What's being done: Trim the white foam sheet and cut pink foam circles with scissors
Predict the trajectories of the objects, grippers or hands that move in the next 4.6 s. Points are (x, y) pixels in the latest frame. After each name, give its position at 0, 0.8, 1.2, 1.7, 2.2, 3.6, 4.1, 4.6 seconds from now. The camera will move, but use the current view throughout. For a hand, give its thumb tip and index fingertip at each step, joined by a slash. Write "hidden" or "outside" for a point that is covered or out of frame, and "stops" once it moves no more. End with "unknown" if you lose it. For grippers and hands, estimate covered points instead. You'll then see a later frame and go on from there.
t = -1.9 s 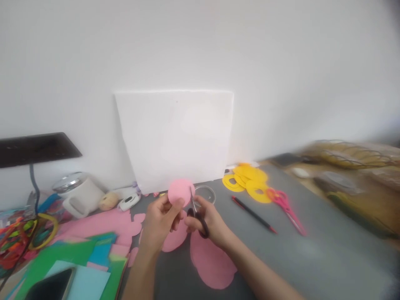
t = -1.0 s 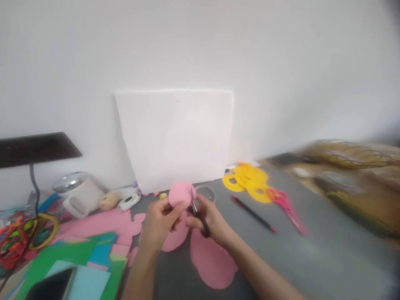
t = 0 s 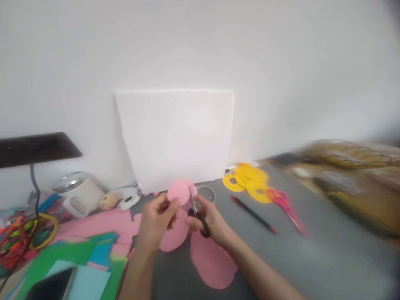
left hand: (181, 198)/(175, 211) (188, 205)/(180, 216) (185, 203)/(178, 214) (183, 203)/(174, 215) (185, 198)/(181, 216) (184, 203)/(175, 217) (187, 202)/(182, 217) (184, 201)/(178, 217)

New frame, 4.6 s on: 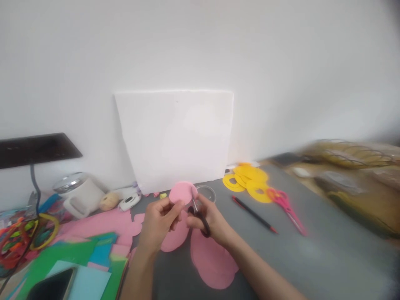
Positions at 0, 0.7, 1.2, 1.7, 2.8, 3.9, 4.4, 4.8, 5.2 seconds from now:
right hand: (183, 223)/(186, 204) (181, 224)/(185, 204) (185, 229)/(184, 204) (182, 227)/(185, 204) (184, 225)/(186, 203) (182, 232)/(184, 206) (184, 230)/(184, 205) (183, 226)/(185, 203) (183, 226)/(186, 204)

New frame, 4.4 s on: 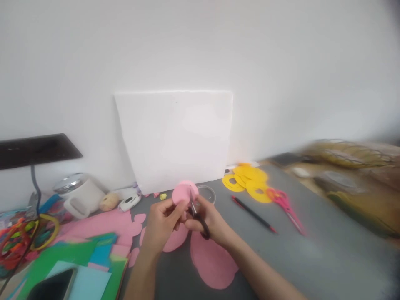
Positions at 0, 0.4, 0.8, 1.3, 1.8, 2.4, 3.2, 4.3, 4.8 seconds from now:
left hand: (187, 201)/(182, 219) (184, 200)/(182, 217) (184, 200)/(183, 213) (181, 197)/(179, 213) (188, 200)/(185, 219) (184, 199)/(182, 217) (177, 196)/(178, 210) (185, 199)/(181, 217) (181, 198)/(181, 212)

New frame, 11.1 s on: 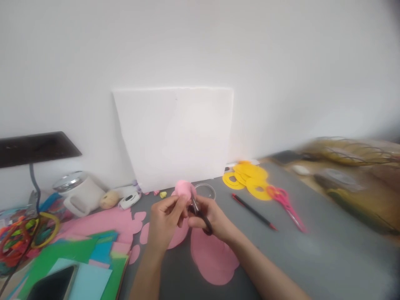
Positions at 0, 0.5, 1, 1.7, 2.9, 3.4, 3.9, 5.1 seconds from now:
black-handled scissors: (198, 210) (197, 209) (196, 210) (197, 210) (192, 209) (190, 208) (221, 188) (214, 191)
pink foam circle cut into a spiral: (183, 191) (183, 190) (182, 190) (184, 191) (181, 207) (180, 206) (208, 216) (224, 264)
pink foam circle: (175, 233) (175, 233) (175, 233) (175, 233) (175, 233) (175, 233) (176, 229) (182, 189)
left hand: (187, 196)/(184, 218) (185, 196)/(182, 217) (182, 195)/(181, 212) (186, 198)/(184, 214) (175, 250)/(174, 235) (172, 247)/(172, 240) (167, 231)/(166, 236) (170, 195)/(167, 198)
right hand: (187, 224)/(189, 215) (187, 227)/(187, 215) (185, 227)/(187, 217) (185, 219)/(189, 215) (195, 215)/(189, 205) (198, 218)/(186, 209) (214, 189)/(215, 184) (204, 195)/(201, 184)

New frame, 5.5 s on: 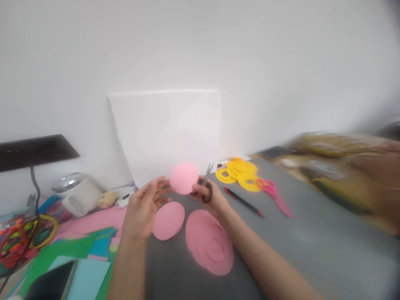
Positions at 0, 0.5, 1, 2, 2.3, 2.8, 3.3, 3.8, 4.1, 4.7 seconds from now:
black-handled scissors: (206, 182) (209, 181) (208, 181) (186, 203) (187, 201) stops
pink foam circle: (184, 178) (190, 173) (188, 175) (168, 180) (169, 180) (168, 180) (167, 181) (169, 183) stops
left hand: (159, 179)/(165, 180) (143, 176)/(166, 173) (143, 175)/(157, 186) (174, 188)/(171, 187) (174, 188)/(173, 190) (174, 187)/(172, 190) (176, 188)/(174, 195) (177, 190)/(177, 197) (178, 189)/(177, 196) (177, 191)/(176, 200)
right hand: (193, 186)/(193, 180) (197, 181)/(198, 178) (196, 183)/(197, 180) (174, 218)/(175, 203) (175, 215)/(179, 202) (175, 211)/(180, 205) stops

